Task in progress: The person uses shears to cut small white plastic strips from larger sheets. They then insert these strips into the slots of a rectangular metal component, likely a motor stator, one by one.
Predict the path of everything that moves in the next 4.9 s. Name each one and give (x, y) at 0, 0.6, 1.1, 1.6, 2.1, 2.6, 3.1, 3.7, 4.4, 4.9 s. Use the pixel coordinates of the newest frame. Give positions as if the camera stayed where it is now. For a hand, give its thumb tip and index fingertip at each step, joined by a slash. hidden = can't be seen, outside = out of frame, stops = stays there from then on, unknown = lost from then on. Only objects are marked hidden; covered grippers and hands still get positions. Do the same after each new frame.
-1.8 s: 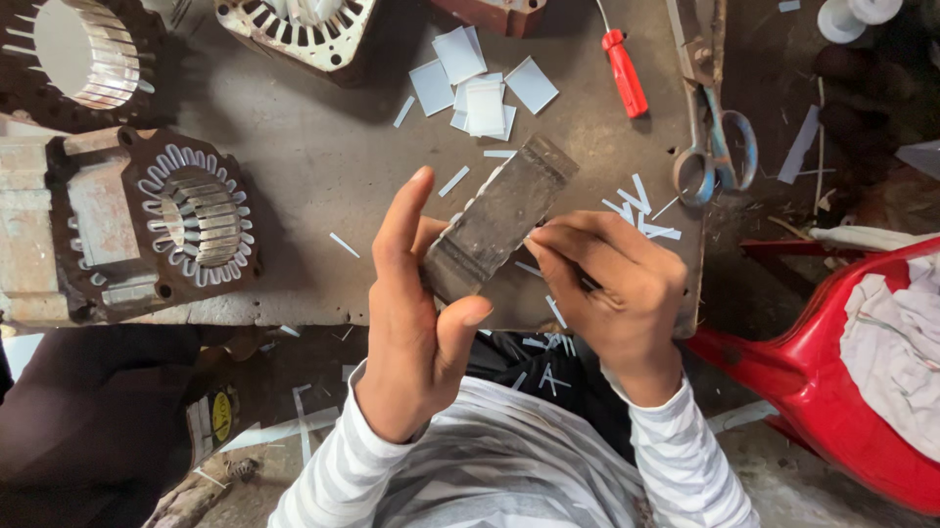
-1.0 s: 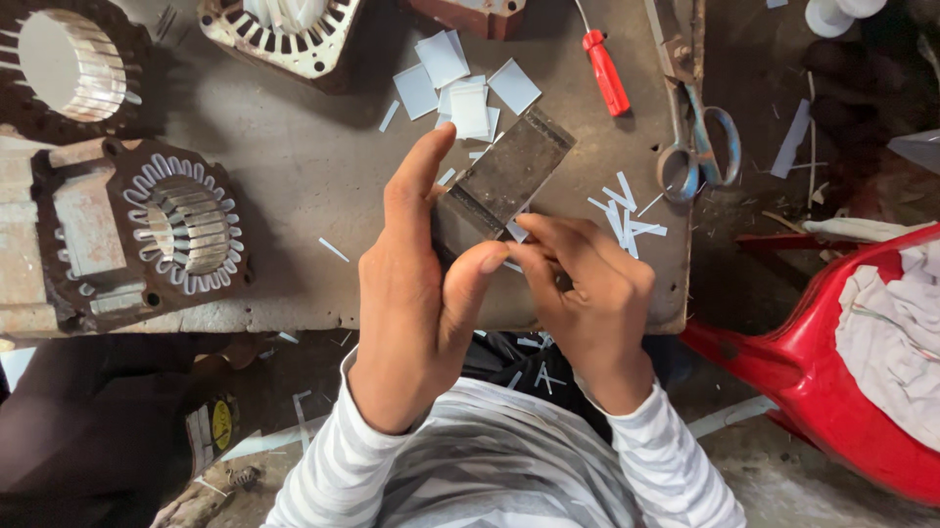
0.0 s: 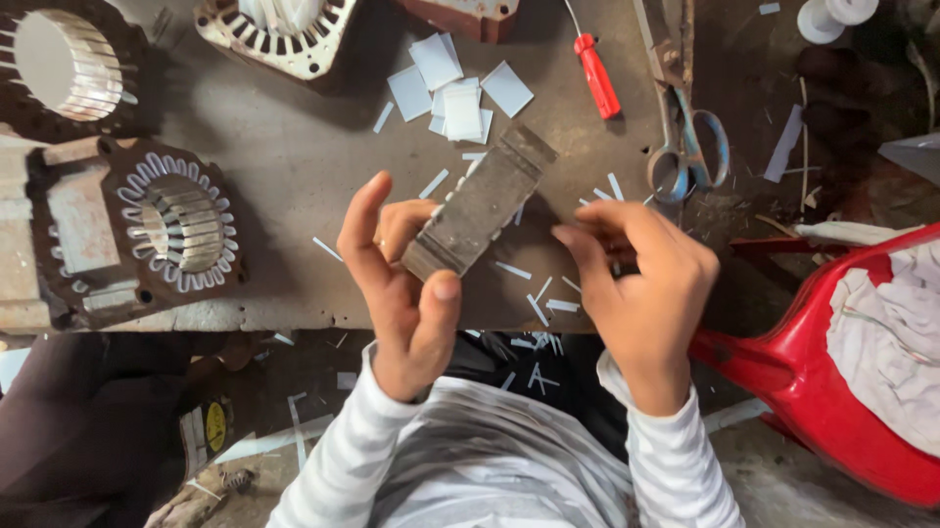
rectangular metal stator core: (479, 204) (483, 217) (483, 217) (483, 217) (483, 217) (483, 217) (483, 217) (483, 217) (495, 193) (488, 194)
white plastic insulation piece: (507, 88) (507, 88) (507, 88) (507, 88) (558, 254) (594, 331) (585, 345) (579, 307) (508, 232) (505, 227)
left hand: (457, 277)/(384, 188) (359, 78)/outside (310, 51)/outside (293, 283)/(259, 251) (446, 355)/(440, 339) (582, 347)/(578, 323) (563, 353)/(566, 341) (519, 300)/(506, 272) (490, 155)/(468, 110) (477, 159)/(465, 136)
right hand: (567, 226)/(590, 218) (261, 506)/(269, 475) (483, 400)/(484, 415) (578, 147)/(542, 104) (551, 324)/(569, 275) (611, 328)/(628, 300) (599, 328)/(605, 330) (586, 311)/(601, 292) (521, 240)/(529, 226) (514, 236)/(525, 219)

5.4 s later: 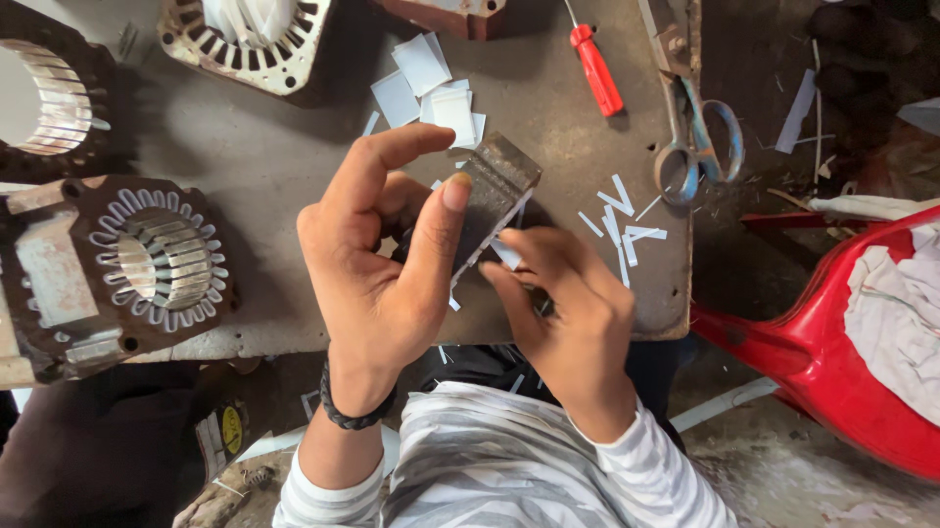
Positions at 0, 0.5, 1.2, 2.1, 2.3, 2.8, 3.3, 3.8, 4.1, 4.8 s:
rectangular metal stator core: (476, 205) (494, 214) (485, 211) (480, 209) (485, 220) (496, 253) (477, 219) (466, 221) stops
white plastic insulation piece: (452, 116) (452, 116) (452, 116) (452, 116) (452, 116) (452, 116) (561, 198) (584, 336) (604, 344) (580, 362)
left hand: (456, 178)/(445, 151) (480, 189)/(460, 145) (480, 174)/(430, 92) (462, 178)/(418, 99) (468, 179)/(425, 104) (491, 272)/(453, 220) (424, 196)/(411, 171) (529, 385)/(502, 342) (587, 361)/(587, 346) (567, 365)/(570, 369)
right hand: (498, 264)/(514, 235) (504, 261)/(526, 242) (499, 234)/(568, 124) (500, 232)/(535, 131) (531, 233)/(543, 139) (516, 152)/(461, 114) (557, 251)/(561, 206) (600, 336)/(608, 333) (623, 334)/(644, 314) (611, 346)/(613, 351)

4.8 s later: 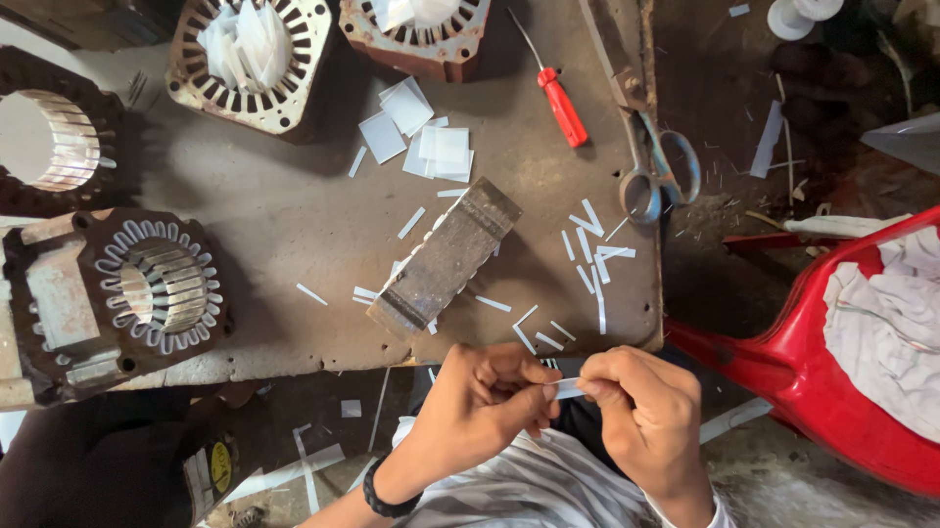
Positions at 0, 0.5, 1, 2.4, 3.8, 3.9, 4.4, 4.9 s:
white plastic insulation piece: (567, 387) (565, 379) (547, 335) (466, 291) hidden hidden hidden hidden
white plastic insulation piece: (445, 145) (445, 145) (445, 145) (445, 145) (511, 265) (516, 290) (551, 354) (597, 373)
left hand: (551, 390)/(555, 394) (539, 382)/(546, 385) (481, 271)/(468, 208) (452, 251)/(464, 229) (398, 324)/(409, 286) (410, 316)/(421, 277) (499, 260)/(492, 236) (568, 383)/(574, 365)
right hand: (592, 371)/(594, 376) (569, 378)/(576, 352) (560, 334)/(568, 320) (476, 291)/(499, 259) (515, 316)/(509, 272) (504, 359)/(516, 307) (577, 354)/(592, 350) (610, 358)/(625, 347)

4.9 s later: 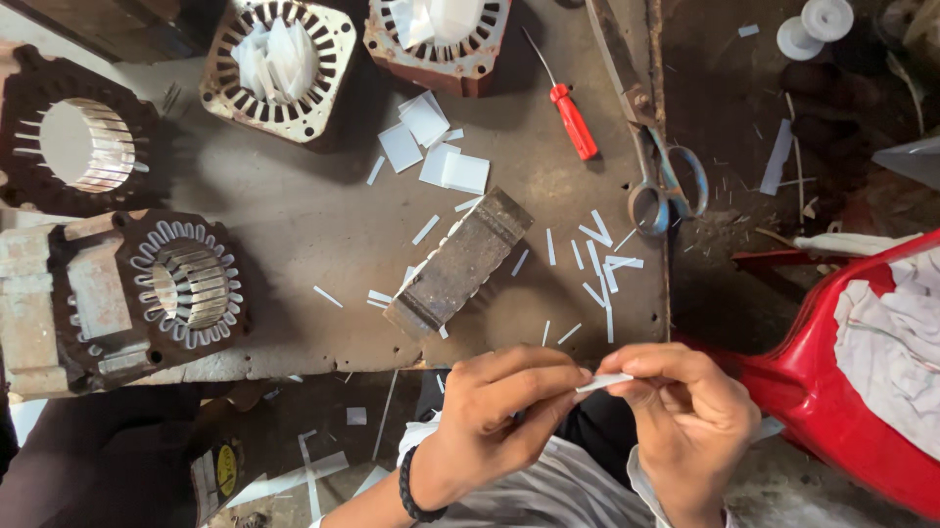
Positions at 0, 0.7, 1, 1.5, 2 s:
rectangular metal stator core: (458, 264) (458, 264) (458, 264) (486, 267) (445, 258)
white plastic insulation piece: (604, 383) (572, 400) (573, 389) (534, 348) (447, 300)
left hand: (575, 393)/(581, 375) (556, 401)/(565, 403) (571, 396)/(575, 373) (559, 266)/(547, 209) (444, 298)/(446, 267)
right hand: (617, 369)/(632, 359) (597, 383)/(601, 382) (597, 380)/(603, 367) (553, 343)/(561, 335) (461, 319)/(466, 307)

